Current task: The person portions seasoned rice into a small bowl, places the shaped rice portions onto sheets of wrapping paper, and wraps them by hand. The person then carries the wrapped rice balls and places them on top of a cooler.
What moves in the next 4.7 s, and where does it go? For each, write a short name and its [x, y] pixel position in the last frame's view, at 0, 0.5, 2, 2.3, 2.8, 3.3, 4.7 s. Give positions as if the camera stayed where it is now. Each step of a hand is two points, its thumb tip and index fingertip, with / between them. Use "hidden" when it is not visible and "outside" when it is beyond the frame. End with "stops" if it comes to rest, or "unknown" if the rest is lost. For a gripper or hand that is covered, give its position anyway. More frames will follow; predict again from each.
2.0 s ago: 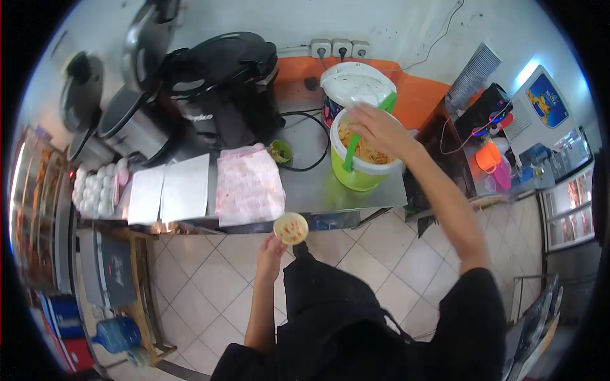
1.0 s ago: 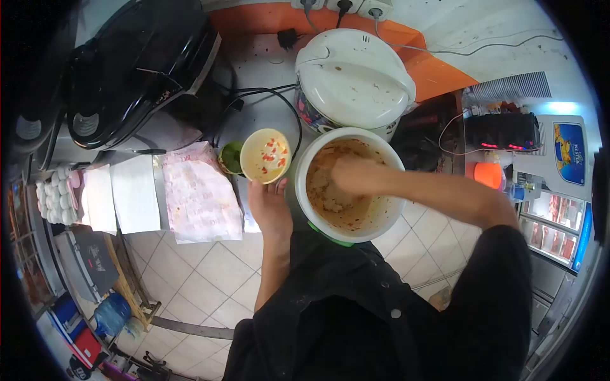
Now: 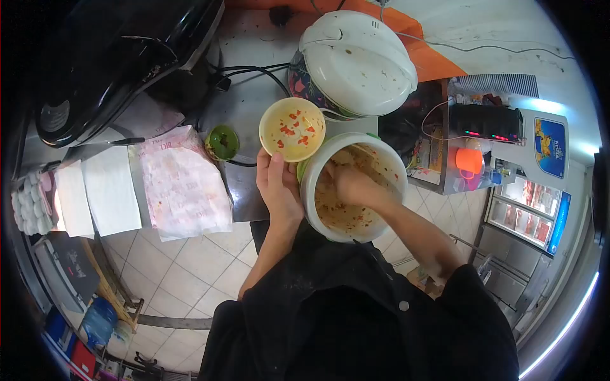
small cream bowl: [292, 130] [297, 133] [269, 145] [264, 145] [268, 147] [270, 147] [276, 146]
cream rice paddle: [331, 169] [337, 164] [332, 168] [333, 199] [324, 202] stops
left hand: [275, 154]/[278, 138] [285, 158]/[278, 143] [268, 169]/[249, 158] [265, 171]/[245, 157] [270, 177]/[247, 164] [270, 177]/[248, 163] [275, 172]/[252, 158]
right hand: [339, 185]/[343, 185] [345, 183]/[343, 181] [344, 177]/[350, 175] [347, 197]/[354, 194] [349, 207]/[351, 203] [356, 200]/[353, 195] [345, 197]/[342, 197]

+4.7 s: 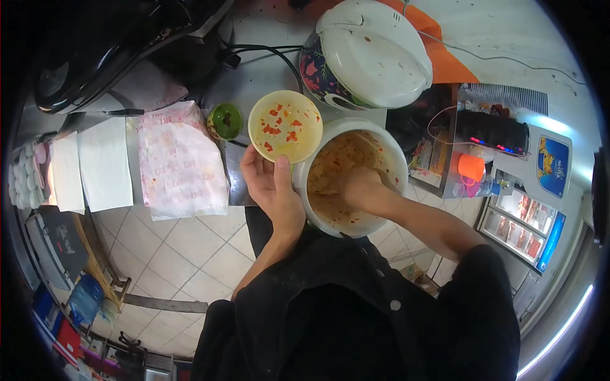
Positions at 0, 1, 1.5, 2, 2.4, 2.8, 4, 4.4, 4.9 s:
small cream bowl: [285, 127] [282, 129] [286, 131] [286, 129] [287, 131] [284, 131] [270, 145] [268, 141] [252, 145]
cream rice paddle: [329, 191] [325, 186] [325, 185] [330, 164] [329, 165] [328, 166] [312, 173] [328, 181] [338, 181]
left hand: [282, 155]/[258, 138] [277, 157]/[256, 141] [280, 156]/[258, 140] [282, 160]/[262, 143] [281, 160]/[262, 144] [281, 161]/[257, 145] [268, 176]/[249, 158] [268, 172]/[246, 155] [242, 174]/[249, 153]
right hand: [348, 189]/[345, 189] [340, 190]/[348, 184] [341, 192]/[338, 185] [348, 175]/[352, 171] [342, 205]/[346, 199] [346, 187]/[348, 181] [324, 188]/[327, 187] [339, 191]/[346, 190] [388, 183]/[384, 168]

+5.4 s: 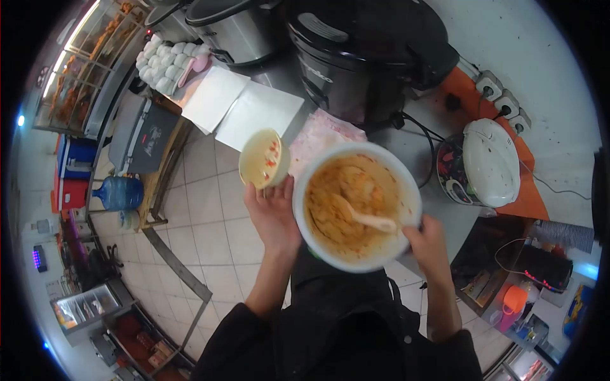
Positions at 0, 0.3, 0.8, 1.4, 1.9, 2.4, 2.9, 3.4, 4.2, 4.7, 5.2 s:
small cream bowl: [264, 159] [223, 109] [330, 164] [388, 150] [298, 131] [281, 145] [305, 144] [312, 141] [314, 140] [213, 100] [203, 95]
green rice bucket with white rim: [356, 207] [302, 151] stops
cream rice paddle: [356, 215] [356, 215] [330, 184] [292, 143] [265, 149] [264, 139] [267, 139] [297, 139] [263, 125] [170, 112] [137, 130]
round seasoned rice portion: hidden hidden hidden hidden hidden hidden [310, 148] [318, 141] [319, 142] [224, 103] [204, 98]
left hand: [246, 183]/[265, 167] [202, 126]/[214, 116] [299, 154]/[315, 146] [272, 152]/[283, 143] [236, 185]/[246, 157] [265, 167]/[261, 145] [237, 165]/[247, 145] [278, 165]/[291, 139] [251, 148]/[256, 135] [164, 129]/[172, 123] [133, 143]/[139, 140]
right hand: [406, 228]/[404, 219] [334, 167]/[336, 165] [361, 166]/[354, 147] [411, 155]/[414, 136] [297, 145]/[311, 118] [269, 157]/[283, 150] [302, 145]/[308, 126] [325, 137]/[323, 126] [337, 132]/[327, 126] [226, 89]/[216, 89] [201, 104]/[197, 93]

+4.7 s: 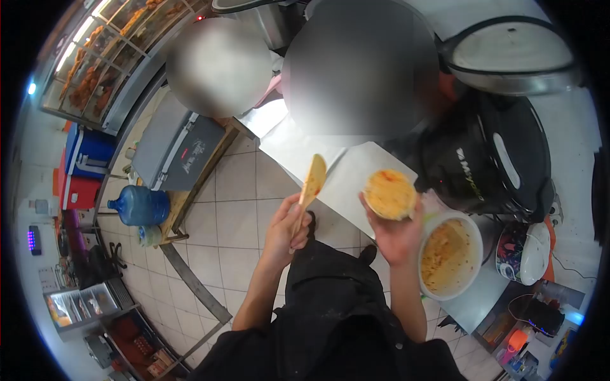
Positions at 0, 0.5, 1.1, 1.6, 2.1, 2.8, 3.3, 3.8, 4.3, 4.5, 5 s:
small cream bowl: [390, 195] [300, 134] [380, 168] [442, 234] [424, 245] [461, 264] [465, 269] [477, 273] [432, 240] [384, 193] [366, 175]
cream rice paddle: [312, 184] [213, 170] [293, 150] [419, 224] [418, 226] [466, 261] [468, 265] [458, 256] [460, 222] hidden hidden
round seasoned rice portion: [390, 193] [298, 137] [308, 136] stops
round seasoned rice portion: hidden hidden hidden hidden hidden [451, 258] [451, 256] [467, 266] [424, 243] [384, 198] [364, 179]
left hand: [298, 205]/[305, 196] [207, 190]/[214, 185] [280, 173]/[287, 166] [417, 265]/[411, 243] [417, 266]/[409, 243] [433, 277]/[452, 262] [445, 276]/[455, 267] [445, 260]/[443, 250] [336, 208]/[340, 200] [327, 207]/[336, 203] [321, 204]/[332, 194]
right hand: [420, 195]/[391, 178] [296, 145]/[291, 129] [397, 174]/[393, 161] [430, 248]/[447, 233] [419, 247]/[417, 239] [473, 267]/[465, 251] [471, 266]/[471, 254] [493, 278]/[484, 264] [459, 254]/[443, 222] [397, 199]/[396, 186] [356, 185]/[370, 167]

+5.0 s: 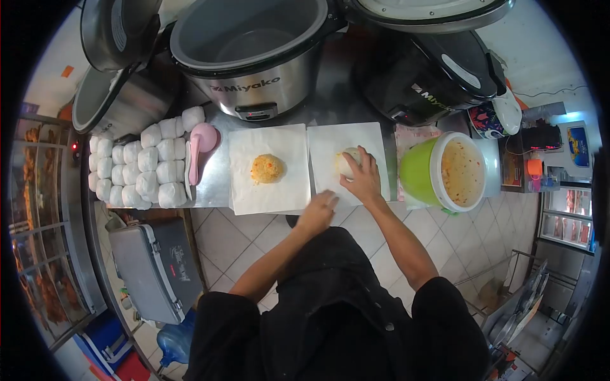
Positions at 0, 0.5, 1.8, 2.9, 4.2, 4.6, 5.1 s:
small cream bowl: [349, 163] [459, 174] hidden hidden hidden hidden hidden
left hand: [330, 213]/[332, 199] [254, 210]/[262, 203] [259, 202]/[263, 191] [239, 176]/[241, 176] [240, 152]/[239, 137] [246, 155]/[245, 142] [262, 153]/[261, 150]
right hand: [346, 177]/[347, 154] [448, 176]/[461, 163] [372, 265]/[370, 260] [299, 174]/[300, 173] [254, 191]/[261, 166] stops

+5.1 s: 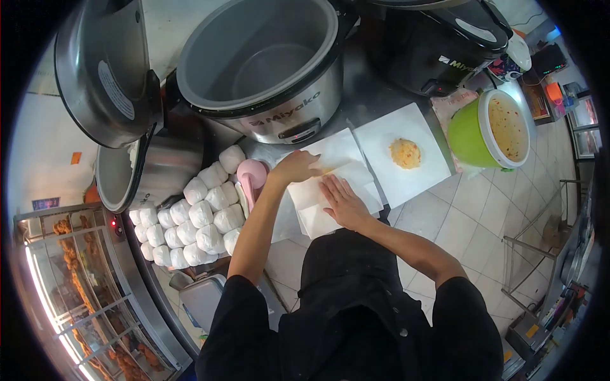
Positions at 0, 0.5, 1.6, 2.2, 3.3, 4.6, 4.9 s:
white wrapping paper sheet: [331, 181] [326, 188] [326, 187] [327, 185] [346, 198] [271, 217] [271, 217]
round seasoned rice portion: [327, 172] hidden [326, 187] [327, 185] [346, 198] [271, 217] [271, 217]
left hand: [320, 172]/[317, 168] [327, 185]/[327, 175] [315, 206]/[316, 194] [310, 193]/[310, 191] [336, 210]/[330, 187] [315, 213]/[307, 203] [405, 204]/[405, 192]
right hand: [325, 210]/[323, 183] [326, 208]/[327, 188] [352, 193]/[346, 187] [345, 185]/[340, 170] [345, 178]/[343, 182] [422, 163]/[422, 153] [460, 158]/[458, 148]

